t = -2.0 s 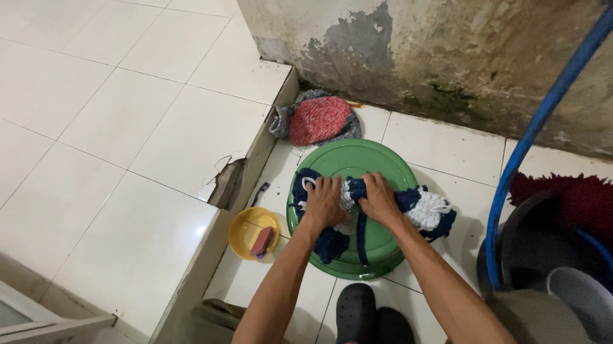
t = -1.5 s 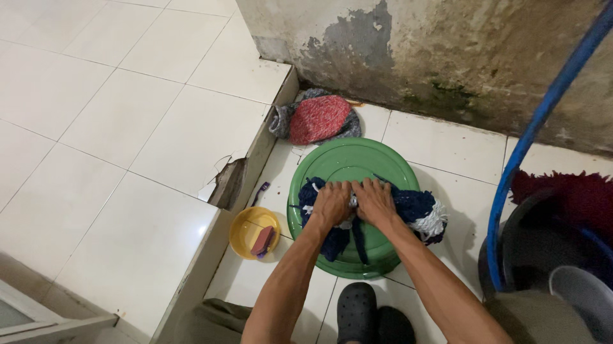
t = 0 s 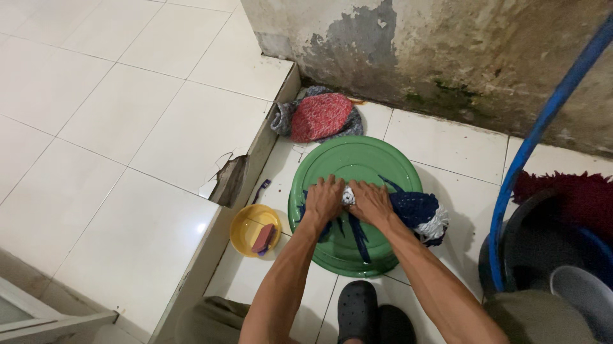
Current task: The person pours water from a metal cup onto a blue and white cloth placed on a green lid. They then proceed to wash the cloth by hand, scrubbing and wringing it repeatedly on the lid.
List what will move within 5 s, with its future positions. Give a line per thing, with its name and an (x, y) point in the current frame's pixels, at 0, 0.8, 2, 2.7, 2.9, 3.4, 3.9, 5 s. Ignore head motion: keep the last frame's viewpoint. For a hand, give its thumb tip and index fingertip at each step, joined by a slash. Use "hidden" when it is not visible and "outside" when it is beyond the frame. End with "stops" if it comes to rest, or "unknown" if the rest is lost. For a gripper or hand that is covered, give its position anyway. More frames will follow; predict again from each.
left hand: (339, 200)/(340, 185) (336, 216)/(333, 183) (330, 225)/(327, 178) (321, 209)/(321, 188) (322, 204)/(323, 186) (325, 204)/(323, 184) (336, 206)/(327, 185) (305, 188)/(296, 160)
right hand: (348, 206)/(352, 184) (355, 215)/(352, 177) (340, 214)/(337, 186) (339, 208)/(339, 188) (341, 211)/(338, 182) (391, 229)/(410, 191) (404, 222)/(402, 199) (363, 214)/(367, 197)

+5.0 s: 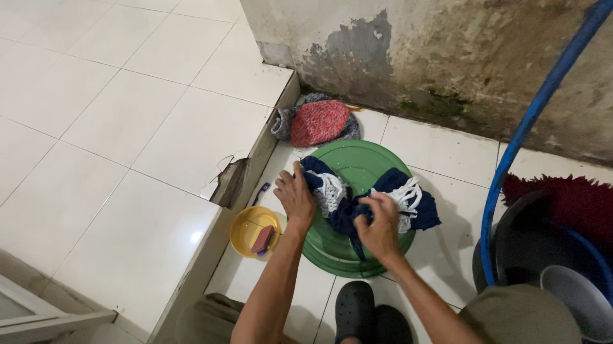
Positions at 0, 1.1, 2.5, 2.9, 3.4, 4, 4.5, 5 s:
blue and white knitted cloth: (360, 204) (353, 191) stops
left hand: (303, 191)/(294, 163) (348, 192)/(312, 162) (341, 203)/(324, 206) (352, 196)/(352, 203) (343, 208)/(340, 198) (349, 202)/(337, 196) (347, 205)/(333, 210) (352, 200)/(305, 188)
right hand: (359, 216)/(362, 199) (363, 201)/(355, 180) (362, 200)/(378, 202) (358, 198)/(358, 200) (365, 201)/(367, 199) (354, 202)/(359, 214) (354, 204)/(360, 216) (357, 201)/(401, 182)

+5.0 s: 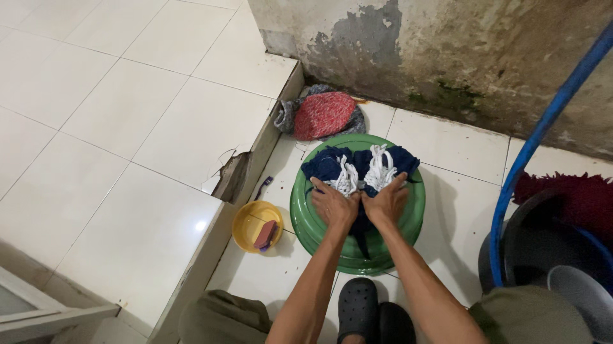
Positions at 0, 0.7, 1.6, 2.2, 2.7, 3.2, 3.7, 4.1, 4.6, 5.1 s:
blue and white knitted cloth: (361, 183) (360, 184) (360, 190) (355, 191) (357, 192) (357, 196) stops
left hand: (358, 192)/(309, 180) (355, 188)/(331, 183) (360, 187)/(316, 159) (347, 181)/(322, 164) (346, 182)/(323, 163) (355, 176)/(314, 155) (352, 174)/(329, 163) (347, 171)/(329, 162) (341, 178)/(323, 142) (351, 168)/(335, 157)
right hand: (362, 194)/(408, 175) (362, 192)/(380, 180) (360, 191)/(394, 154) (359, 190)/(374, 172) (361, 192)/(375, 172) (355, 197)/(390, 160) (359, 182)/(371, 161) (358, 184)/(371, 163) (355, 187)/(387, 151) (355, 176)/(364, 157)

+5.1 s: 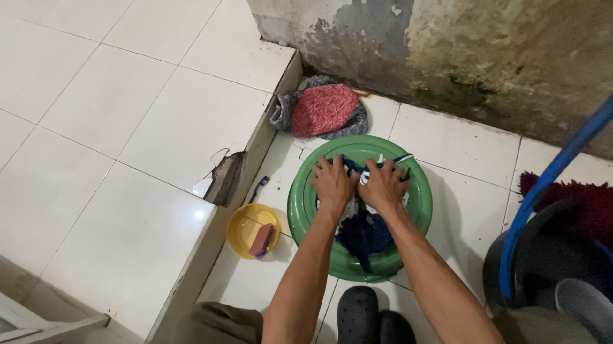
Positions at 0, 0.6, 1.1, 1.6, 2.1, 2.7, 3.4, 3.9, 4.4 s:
blue and white knitted cloth: (361, 205) (361, 208) (361, 206) (360, 206) (359, 208) (358, 200) (364, 194) stops
left hand: (355, 174)/(338, 161) (352, 170)/(340, 164) (354, 169)/(340, 163) (352, 169)/(339, 159) (343, 208)/(357, 185) (340, 237)/(357, 207) (359, 195)/(342, 185) (359, 185)/(334, 184) (352, 222)/(328, 195)
right hand: (359, 183)/(369, 162) (356, 183)/(366, 163) (360, 183)/(366, 164) (357, 180)/(368, 155) (376, 231)/(361, 201) (386, 240)/(373, 216) (372, 190)/(391, 187) (379, 217)/(397, 176) (369, 207)/(404, 191)

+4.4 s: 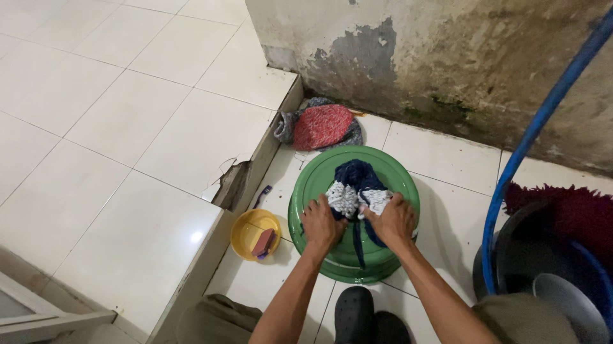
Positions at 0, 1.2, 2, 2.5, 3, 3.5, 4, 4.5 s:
left hand: (346, 222)/(323, 197) (355, 221)/(332, 210) (358, 230)/(323, 201) (353, 226)/(328, 203) (357, 216)/(321, 185) (354, 212)/(332, 200) (356, 212)/(332, 197) (353, 201)/(328, 185)
right hand: (361, 208)/(394, 193) (361, 223)/(385, 203) (360, 232)/(388, 199) (364, 229)/(386, 200) (358, 221)/(391, 185) (359, 215)/(383, 200) (362, 217)/(385, 195) (362, 202)/(383, 187)

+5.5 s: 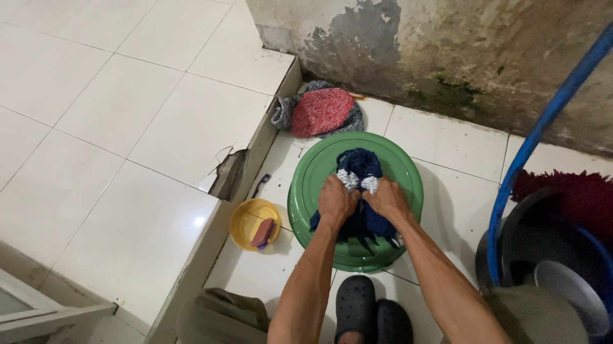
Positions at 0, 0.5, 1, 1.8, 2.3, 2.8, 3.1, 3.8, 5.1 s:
left hand: (358, 193)/(336, 182) (359, 193)/(332, 175) (359, 185)/(337, 175) (360, 185)/(336, 147) (352, 178)/(344, 154) (353, 174)/(342, 161) (357, 177)/(343, 158) (354, 175)/(350, 155) (353, 177)/(352, 161)
right hand: (365, 194)/(380, 186) (364, 198)/(389, 174) (364, 188)/(381, 175) (361, 182)/(383, 154) (362, 180)/(376, 147) (362, 178)/(374, 169) (363, 181)/(377, 167) (357, 181)/(362, 153) (361, 183)/(360, 162)

